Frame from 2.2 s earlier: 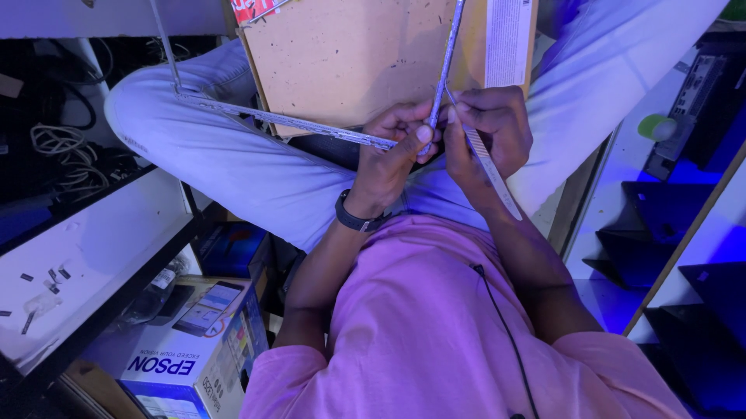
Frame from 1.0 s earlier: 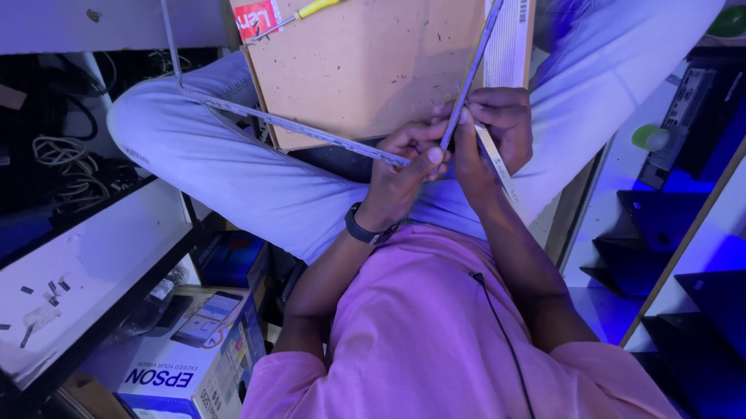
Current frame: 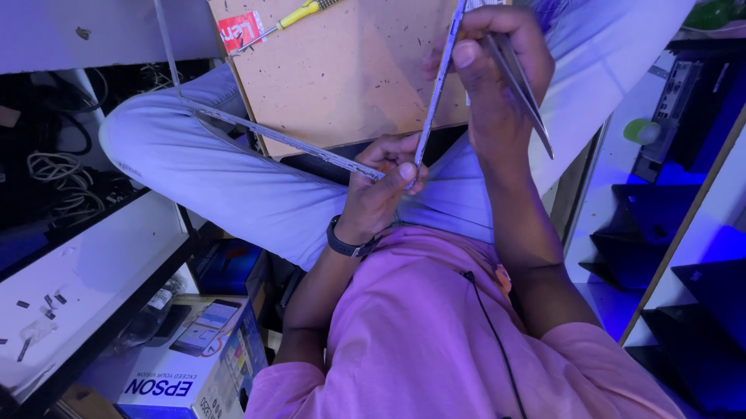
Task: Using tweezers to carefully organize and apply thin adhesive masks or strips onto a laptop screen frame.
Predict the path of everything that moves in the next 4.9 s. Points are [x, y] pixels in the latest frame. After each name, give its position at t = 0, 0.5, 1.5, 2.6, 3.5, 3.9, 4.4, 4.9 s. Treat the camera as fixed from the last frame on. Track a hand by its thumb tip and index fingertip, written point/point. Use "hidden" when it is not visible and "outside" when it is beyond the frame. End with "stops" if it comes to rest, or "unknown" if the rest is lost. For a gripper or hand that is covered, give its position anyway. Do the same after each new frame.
thin rectangular laptop screen frame: [309, 70] [300, 66] [276, 55] [285, 60] [293, 66] [289, 65] [303, 66] [303, 64]
curved metal tweezers: [515, 84] [512, 88] [524, 112] [568, 76] [524, 61] [515, 67] [529, 39] [516, 87]
left hand: [409, 172]/[416, 141] [415, 178]/[389, 149] [432, 106]/[438, 75] [421, 122]/[434, 122] [426, 129]/[438, 140] [424, 126]/[435, 137] [430, 143]/[441, 153] [431, 143]/[442, 154]
right hand: [466, 50]/[470, 28] [454, 63]/[472, 44] [547, 93]/[470, 92] [489, 65]/[507, 52] [484, 59]/[479, 54] [483, 59]/[478, 46] [516, 30]/[504, 20] [490, 90]/[478, 76]

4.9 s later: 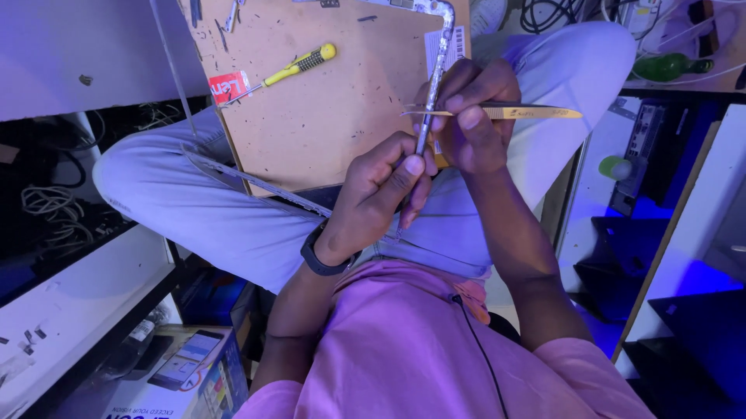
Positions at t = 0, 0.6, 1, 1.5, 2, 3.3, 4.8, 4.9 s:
curved metal tweezers: [495, 113] [495, 117] [491, 107] [497, 98] [517, 117] [513, 102] [533, 132] [531, 133]
right hand: [471, 115]/[461, 102] [467, 113]/[459, 102] [463, 105]/[459, 95] [479, 90]/[473, 80] [487, 107]/[486, 98] [492, 101]/[490, 92] [511, 117]/[508, 104] [507, 116]/[506, 103]

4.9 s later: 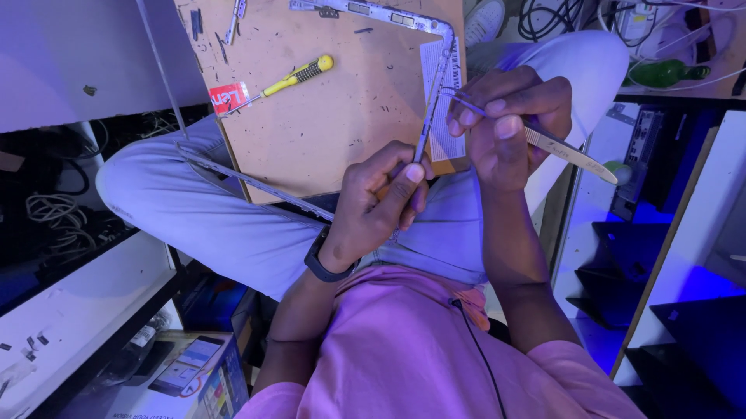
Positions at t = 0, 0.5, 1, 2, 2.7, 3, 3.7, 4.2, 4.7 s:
thin rectangular laptop screen frame: [291, 98] [287, 101] [284, 105] [289, 107] [286, 109] [291, 107] [295, 106] [301, 110] [303, 110]
curved metal tweezers: [532, 136] [525, 152] [515, 140] [507, 150] [497, 165] [503, 166] [506, 160] [512, 163] [504, 165]
right hand: [507, 119]/[506, 106] [502, 124]/[496, 121] [498, 112]/[489, 106] [453, 112]/[469, 108] [452, 130]/[452, 126] [447, 132]/[451, 128] [466, 122]/[473, 118] [458, 130]/[465, 126] [451, 136]/[458, 132]

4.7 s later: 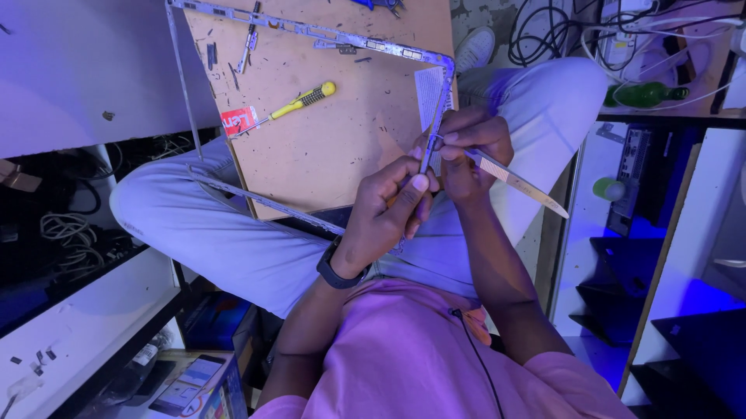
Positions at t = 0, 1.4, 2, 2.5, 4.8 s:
thin rectangular laptop screen frame: [305, 121] [303, 123] [300, 135] [275, 154] [310, 186]
curved metal tweezers: [501, 172] [517, 175] [500, 145] [467, 147] [439, 191]
left hand: [417, 177]/[434, 190] [414, 177]/[433, 188] [405, 172]/[422, 182] [388, 179]/[396, 184] [45, 382]/[42, 369]
right hand: [449, 145]/[456, 140] [459, 143]/[454, 144] [445, 129]/[437, 138] [456, 126]/[441, 119] [408, 192]/[398, 175]

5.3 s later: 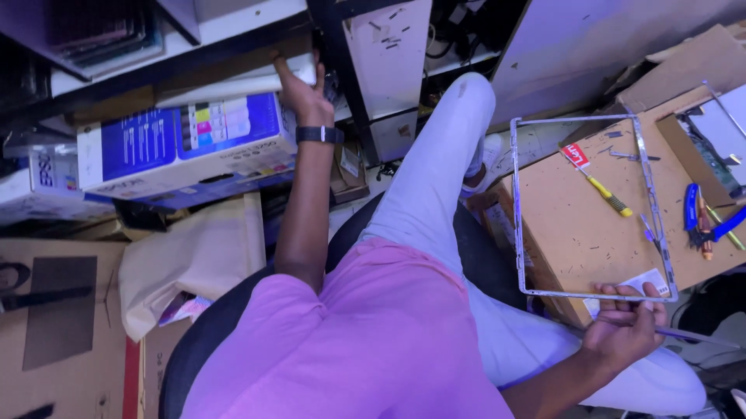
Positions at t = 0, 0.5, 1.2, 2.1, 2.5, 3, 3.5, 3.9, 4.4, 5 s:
thin rectangular laptop screen frame: [586, 206] [603, 186] [624, 179] [640, 202] [688, 261] [731, 280] [656, 196] [732, 160] [712, 141] [719, 142]
curved metal tweezers: [670, 332] [672, 316] [709, 317] [720, 320] outside [737, 346] outside outside outside outside
silver laptop: [239, 84] [245, 93] [264, 109] [367, 180] [567, 211] [654, 230] outside hidden hidden hidden
left hand: [274, 57]/[291, 59] [281, 73]/[293, 63] [276, 103]/[292, 103] [326, 238]/[331, 205] [498, 259]/[512, 239] [575, 258]/[605, 237] outside [738, 271]/[734, 269] [724, 262]/[713, 275] [734, 267]/[724, 278]
right hand: [646, 298]/[653, 281] [659, 288]/[664, 273] [690, 281]/[696, 264] [692, 279]/[698, 263] [737, 314]/[740, 291] [728, 317]/[736, 293] [738, 306]/[741, 288] outside outside outside

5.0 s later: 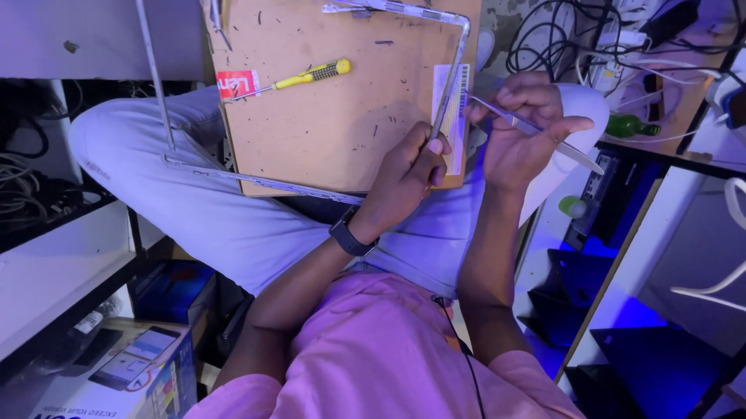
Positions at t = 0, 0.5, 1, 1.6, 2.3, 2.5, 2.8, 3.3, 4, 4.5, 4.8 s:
thin rectangular laptop screen frame: [303, 81] [304, 78] [297, 90] [298, 88] [301, 96] stops
curved metal tweezers: [536, 133] [527, 131] [522, 134] [526, 138] [525, 73] [488, 75] [521, 80] [509, 78] [516, 83] stops
right hand: [579, 120]/[509, 103] [483, 106]/[509, 96] [478, 108]/[489, 101] [476, 108]/[491, 103] [492, 75]/[511, 59] [490, 75]/[498, 66] [487, 82]/[505, 74] [500, 80]/[515, 69] [488, 87]/[498, 90] [504, 85]/[517, 78] [499, 85]/[515, 81]

